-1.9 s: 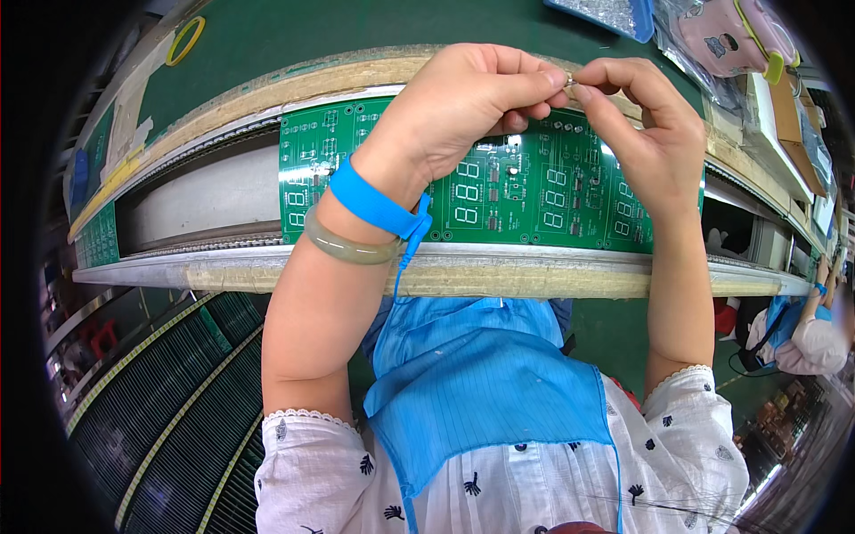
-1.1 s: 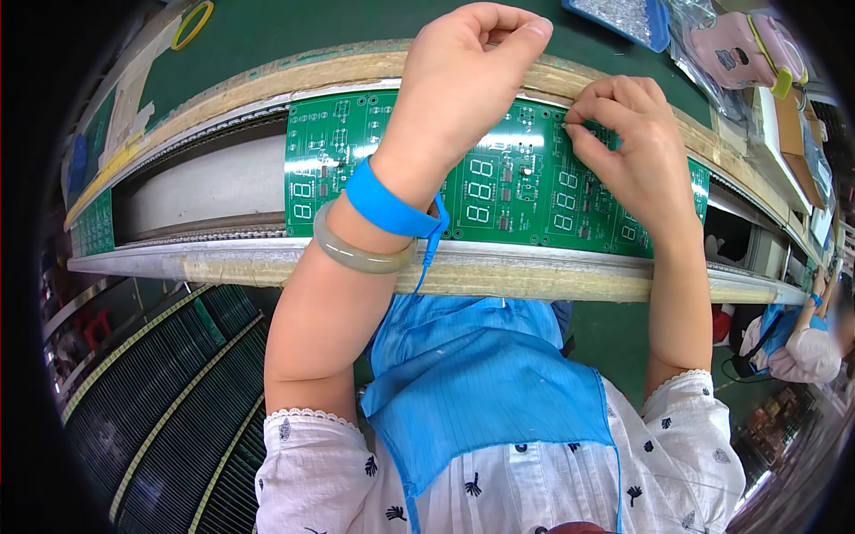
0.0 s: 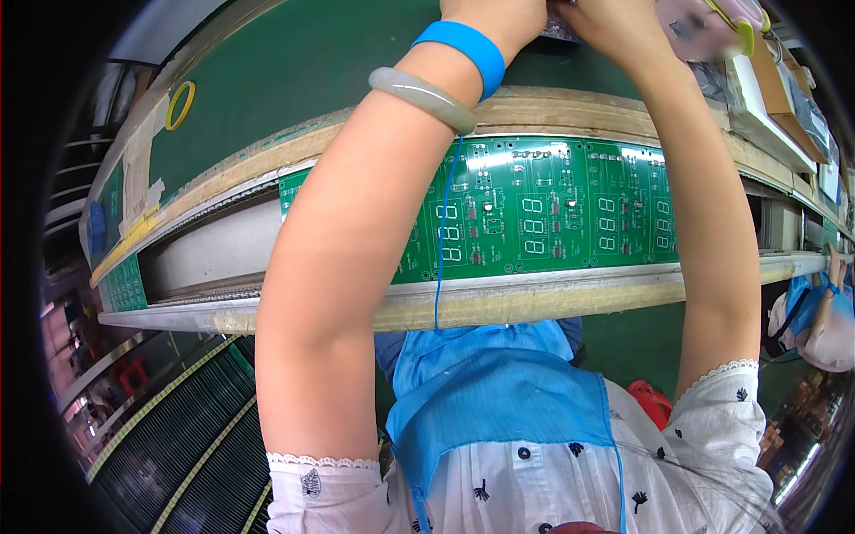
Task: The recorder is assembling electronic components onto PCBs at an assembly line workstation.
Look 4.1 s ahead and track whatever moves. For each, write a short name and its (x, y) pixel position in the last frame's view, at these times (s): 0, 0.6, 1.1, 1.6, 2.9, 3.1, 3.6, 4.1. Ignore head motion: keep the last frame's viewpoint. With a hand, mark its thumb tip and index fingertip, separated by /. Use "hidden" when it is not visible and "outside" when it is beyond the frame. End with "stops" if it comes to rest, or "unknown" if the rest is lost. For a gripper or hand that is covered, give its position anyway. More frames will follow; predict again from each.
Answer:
small clear LED: hidden hidden (497, 59) (475, 119) (466, 150) (467, 151) (465, 152) hidden
small clear LED: hidden hidden (438, 40) (421, 85) (424, 91) (425, 95) (431, 104) (449, 128)
left hand: outside outside (419, 48)/(432, 35) (414, 93)/(419, 84) (418, 99)/(413, 83) (420, 103)/(414, 83) (421, 109)/(418, 82) (434, 128)/(446, 105)
right hand: (545, 5)/(536, 1) outside (518, 59)/(505, 47) (489, 127)/(476, 112) (481, 152)/(466, 142) (483, 152)/(469, 143) (482, 154)/(468, 138) (492, 129)/(481, 101)

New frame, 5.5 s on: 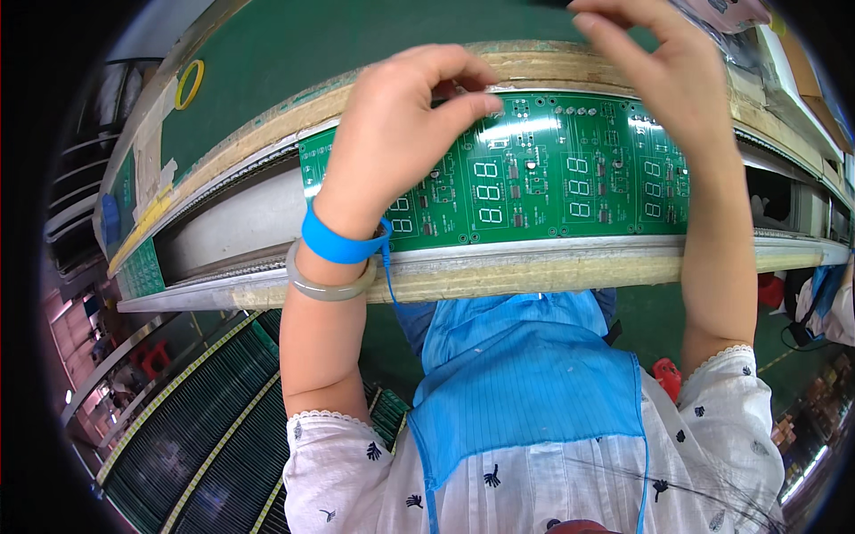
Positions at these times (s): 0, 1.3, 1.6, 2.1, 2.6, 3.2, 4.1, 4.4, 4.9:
small clear LED: hidden hidden hidden outside (500, 26) (525, 46) (519, 106) (520, 104) (517, 112)
small clear LED: hidden hidden hidden hidden (439, 33) (452, 56) (453, 62) (454, 64) (469, 94)
left hand: (488, 100)/(487, 78) outside outside outside (427, 31)/(437, 19) (439, 62)/(447, 47) (438, 68)/(439, 58) (439, 70)/(441, 61) (455, 90)/(451, 76)
right hand: (590, 28)/(588, 6) outside outside outside (504, 31)/(485, 20) (526, 51)/(508, 37) (510, 105)/(486, 86) (508, 105)/(479, 81) (506, 104)/(477, 67)

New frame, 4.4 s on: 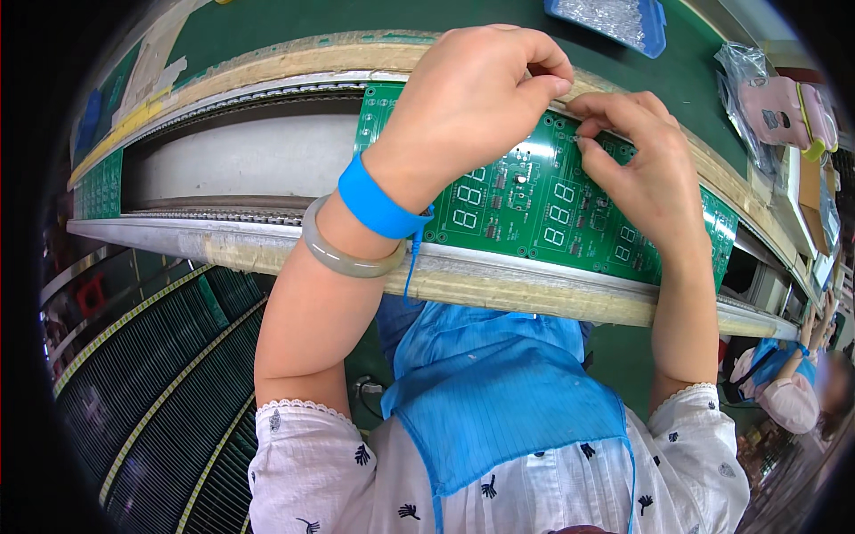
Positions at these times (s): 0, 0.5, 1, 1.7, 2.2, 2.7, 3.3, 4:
small clear LED: (570, 84) (565, 116) (559, 133) (564, 138) hidden hidden hidden hidden
small clear LED: hidden hidden hidden hidden hidden hidden (601, 20) (543, 82)
left hand: (559, 84)/(555, 75) (556, 106)/(553, 92) (552, 125)/(548, 119) (554, 135)/(549, 126) outside outside outside/(541, 2) (484, 51)/(494, 31)
right hand: (591, 140)/(575, 108) (593, 139)/(581, 96) (610, 131)/(608, 89) (630, 106)/(630, 70) (653, 21)/(647, 17) (633, 3)/(627, 3) (617, 31)/(603, 14) (558, 84)/(546, 72)

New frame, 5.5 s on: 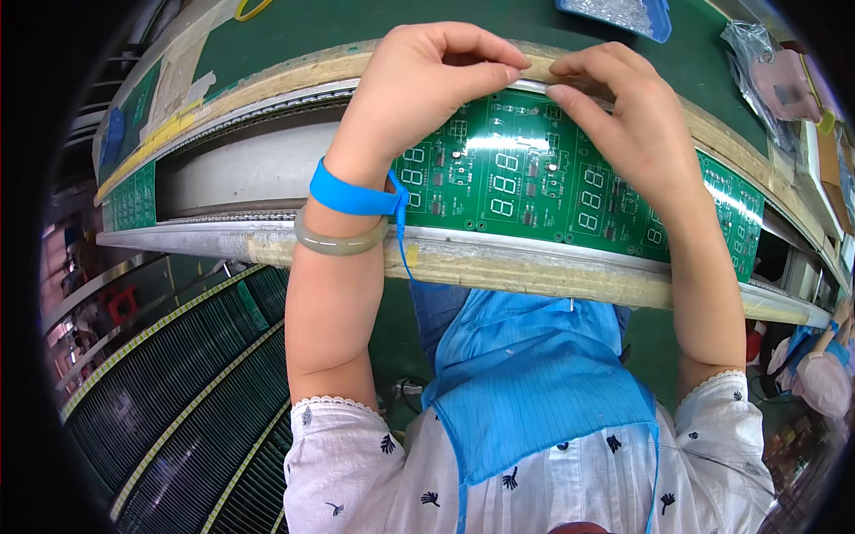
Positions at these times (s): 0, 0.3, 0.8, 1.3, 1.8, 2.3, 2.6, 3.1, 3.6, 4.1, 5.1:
small clear LED: (522, 73) (525, 101) (522, 105) (522, 107) (522, 106) (524, 110) hidden hidden hidden hidden hidden
small clear LED: hidden hidden hidden hidden hidden hidden hidden hidden hidden (538, 47) (513, 91)
small clear LED: hidden hidden hidden hidden hidden hidden hidden hidden hidden (483, 43) (498, 84)
left hand: (511, 74)/(521, 59) (514, 103)/(522, 91) (511, 107)/(517, 94) (506, 105)/(513, 95) (511, 106)/(517, 93) (537, 56)/(535, 44) outside outside outside (471, 45)/(481, 32) (487, 84)/(488, 72)

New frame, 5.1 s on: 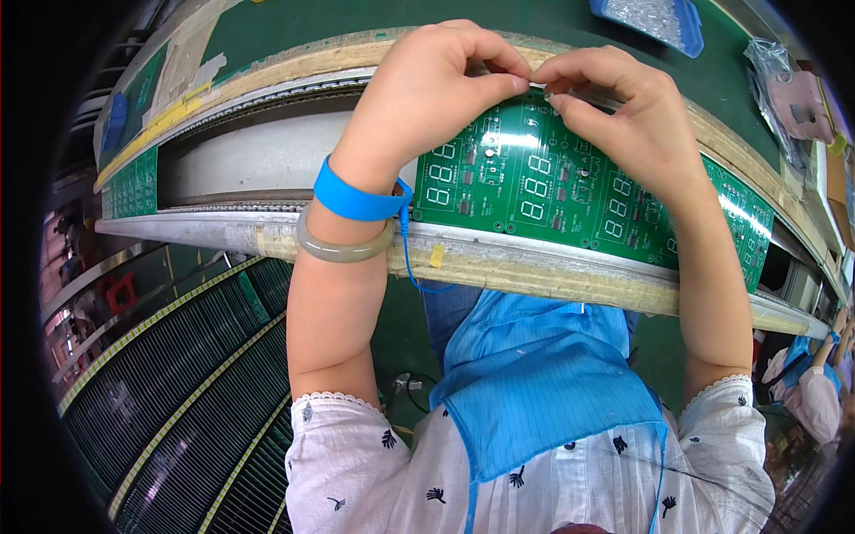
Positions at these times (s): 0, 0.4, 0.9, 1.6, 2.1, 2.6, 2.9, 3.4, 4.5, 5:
small clear LED: (532, 84) (538, 101) (538, 104) (537, 106) (536, 107) (553, 69) (555, 66) (563, 71) (539, 100) hidden
left hand: (521, 83)/(521, 70) (527, 97)/(529, 89) (524, 96)/(524, 91) unknown
right hand: (562, 99)/(544, 76) (572, 91)/(558, 62) (577, 85)/(566, 60) (580, 85)/(570, 67) (579, 85)/(569, 66) (578, 85)/(567, 59) (577, 82)/(569, 54) (575, 84)/(566, 51) (559, 105)/(548, 79) (669, 6)/outside

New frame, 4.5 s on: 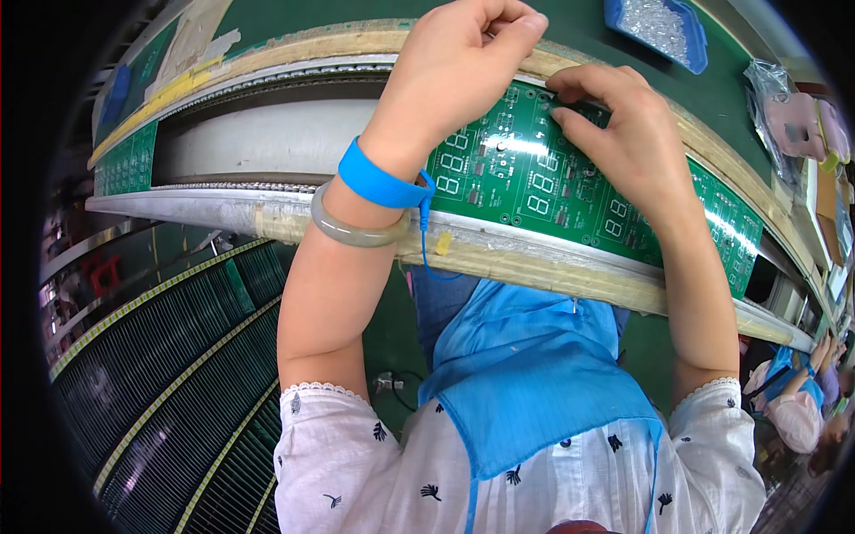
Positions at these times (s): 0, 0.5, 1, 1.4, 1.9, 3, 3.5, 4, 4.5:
small clear LED: hidden hidden hidden hidden (566, 29) (519, 57) (502, 79) (496, 88) (489, 86)
small clear LED: hidden hidden hidden hidden (468, 37) (470, 49) (471, 52) (471, 56) (473, 63)
left hand: (539, 22)/(539, 32) outside outside outside (459, 40)/(464, 30) (457, 50)/(465, 38) (454, 52)/(459, 47) (458, 57)/(465, 50) (462, 61)/(466, 53)
right hand: (569, 108)/(561, 83) (680, 25)/(671, 12) (660, 22)/(655, 19) (658, 13)/(658, 14) (588, 31)/(570, 16) (530, 59)/(520, 42) (515, 80)/(512, 64) (511, 88)/(510, 77) (502, 86)/(512, 80)

